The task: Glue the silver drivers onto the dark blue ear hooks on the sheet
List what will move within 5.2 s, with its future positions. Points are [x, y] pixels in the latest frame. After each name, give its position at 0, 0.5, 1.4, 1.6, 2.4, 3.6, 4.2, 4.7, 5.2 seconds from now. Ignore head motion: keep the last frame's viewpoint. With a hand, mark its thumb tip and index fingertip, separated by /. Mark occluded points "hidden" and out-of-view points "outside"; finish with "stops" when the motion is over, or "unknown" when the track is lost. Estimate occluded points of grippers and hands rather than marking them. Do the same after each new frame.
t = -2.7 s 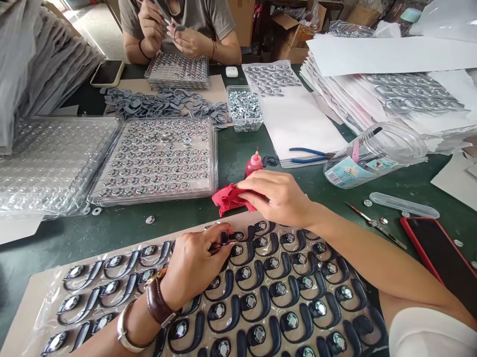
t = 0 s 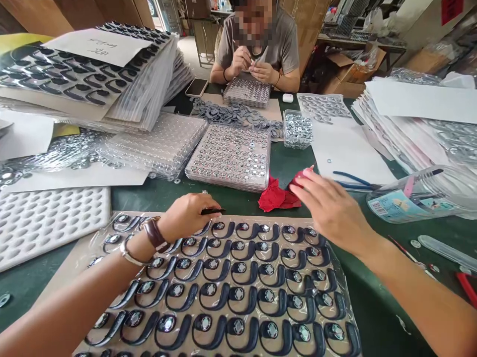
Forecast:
red glue squeeze bottle: [301, 180] [305, 177] [283, 206] [283, 206] [281, 204] [282, 201] [282, 200] [286, 223] [284, 224]
black tweezers: [212, 211] [212, 225] [268, 241] [268, 242] [269, 239] [259, 257] [243, 239] [264, 260] [266, 260]
left hand: [220, 214]/[219, 212] [215, 226]/[232, 211] [264, 274]/[276, 260] [267, 278]/[276, 264] [269, 269]/[276, 259] [259, 256]/[271, 252] [255, 235]/[263, 235] [253, 294]/[269, 280] [253, 303]/[269, 285]
right hand: [309, 203]/[291, 192] [297, 175]/[295, 170] [270, 208]/[276, 213] [268, 211]/[275, 214] [269, 205]/[274, 214] [274, 198]/[282, 215] [275, 202]/[282, 214] [271, 232]/[278, 231] [270, 228]/[274, 233]

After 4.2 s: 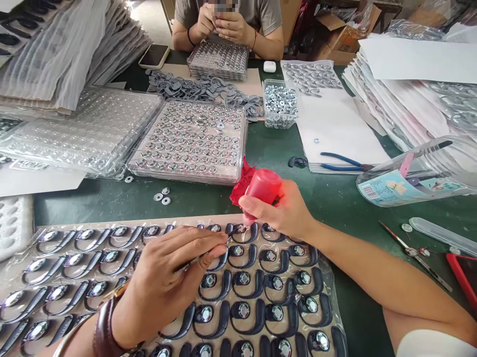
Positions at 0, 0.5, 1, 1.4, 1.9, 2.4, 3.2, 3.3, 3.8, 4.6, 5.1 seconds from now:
red glue squeeze bottle: [260, 193] [256, 224] [255, 223] [259, 220] [263, 218] [265, 222] [257, 236] [252, 240] [279, 274] [273, 275] [281, 261]
black tweezers: [195, 261] [230, 279] [233, 278] [234, 278] [234, 277] [229, 278] [189, 284] [186, 288] [236, 321] [239, 316] [239, 315]
left hand: [215, 250]/[227, 248] [207, 339]/[236, 306] [206, 353]/[236, 312] [212, 342]/[236, 309] outside/[238, 308] [208, 310]/[234, 298] [211, 270]/[222, 272] [211, 272]/[221, 274] outside/[240, 350] outside/[240, 351] outside/[241, 349]
right hand: [240, 204]/[253, 217] [237, 244]/[249, 238] [237, 237]/[246, 240] [239, 232]/[247, 238] [242, 227]/[251, 237] [244, 230]/[252, 240] [230, 263]/[244, 246] [229, 266]/[244, 248] [252, 277]/[265, 277] [245, 284]/[263, 282] [251, 264]/[259, 262]

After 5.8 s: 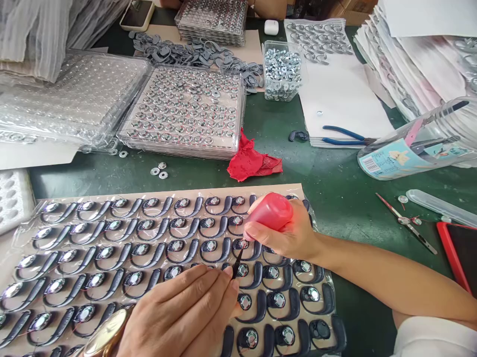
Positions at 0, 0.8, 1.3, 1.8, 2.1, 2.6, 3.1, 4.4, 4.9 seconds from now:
red glue squeeze bottle: [268, 214] [273, 212] [272, 214] [267, 223] [300, 196] [346, 197] [346, 197] [346, 197] [333, 202]
black tweezers: [236, 269] [234, 269] [202, 298] [188, 271] [197, 292] [201, 279] [263, 211] [234, 242] outside
left hand: [215, 318]/[237, 295] [215, 307]/[237, 292] [203, 287]/[233, 279] [211, 259]/[223, 260] [207, 279]/[230, 275] [227, 264]/[242, 232] [249, 289]/[245, 251] [239, 265]/[228, 265] [196, 336]/[207, 308]
right hand: [245, 228]/[252, 229] [248, 220]/[257, 231] [247, 226]/[257, 238] [238, 250]/[254, 241] [280, 211]/[286, 208] [262, 267]/[261, 234] [247, 227]/[247, 222] [269, 256]/[253, 219] [329, 196]/[320, 183]

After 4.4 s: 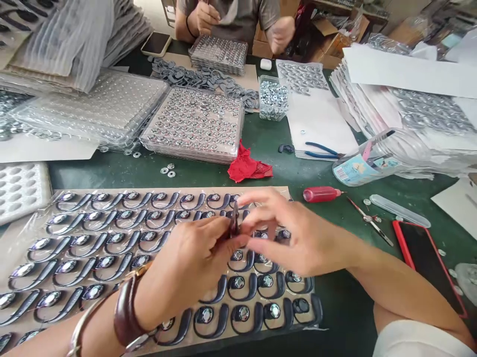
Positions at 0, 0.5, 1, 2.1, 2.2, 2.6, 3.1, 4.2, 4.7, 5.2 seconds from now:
red glue squeeze bottle: [322, 194] [310, 198] [269, 217] [261, 228] [261, 226] [267, 225] [265, 224] [261, 235] [274, 264] [271, 264]
black tweezers: [234, 220] [161, 307] [219, 315] [234, 273] [234, 272] [234, 271] [234, 271] [196, 283] [235, 308] [236, 307]
left hand: [238, 236]/[228, 241] [203, 290]/[211, 272] [222, 310]/[238, 282] [229, 311]/[241, 287] [228, 311]/[241, 287] [229, 311]/[241, 286] [227, 309]/[239, 284] [222, 269]/[232, 269] [229, 356]/[242, 324] [232, 356]/[244, 326]
right hand: [260, 230]/[249, 201] [308, 195]/[300, 184] [268, 209]/[262, 221] [242, 239]/[247, 232] [242, 237]/[248, 231] [246, 232]/[253, 234] [245, 231]/[251, 235] [239, 250]/[250, 242] [253, 277]/[258, 263] [250, 273]/[254, 270]

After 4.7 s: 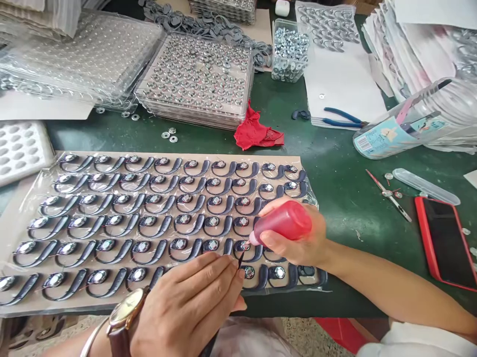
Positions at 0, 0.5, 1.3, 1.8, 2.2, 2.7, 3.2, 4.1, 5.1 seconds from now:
red glue squeeze bottle: [282, 223] [278, 224] [283, 219] [283, 221] [280, 231] [278, 224] [300, 228] [288, 254] [289, 260]
black tweezers: [238, 266] [240, 265] [241, 263] [214, 304] [195, 268] [240, 265] [227, 317] [245, 297] [202, 338]
left hand: [232, 304]/[245, 279] [235, 304]/[247, 280] [233, 298]/[247, 280] [231, 280]/[244, 272] [223, 257]/[237, 260] [233, 305]/[245, 280] [235, 318]/[246, 294] [244, 340]/[249, 313] [233, 303]/[247, 304]
right hand: [258, 237]/[264, 225] [255, 233]/[259, 231] [260, 227]/[266, 230] [261, 228]/[268, 235] [257, 243]/[262, 236] [253, 237]/[261, 231] [274, 249]/[286, 245] [263, 266]/[268, 264] [264, 271]/[265, 264]

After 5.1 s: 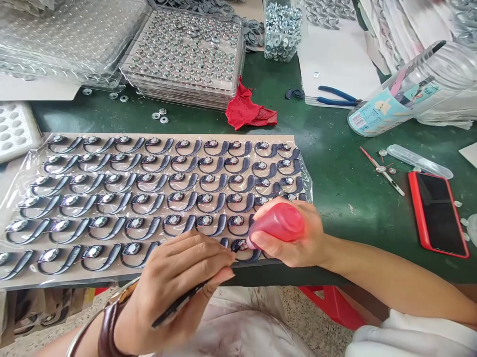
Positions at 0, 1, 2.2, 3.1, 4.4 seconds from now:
red glue squeeze bottle: [277, 224] [319, 228] [323, 217] [331, 229] [313, 192]
black tweezers: [190, 295] [271, 260] [273, 257] [238, 284] [268, 233]
left hand: [222, 265]/[236, 266] [273, 293]/[278, 275] [276, 287]/[277, 270] [263, 261]/[275, 259] [269, 259]/[272, 246]
right hand: [253, 235]/[254, 229] [291, 241]/[294, 231] [300, 219]/[303, 225] [306, 235]/[307, 233] [289, 204]/[292, 194]

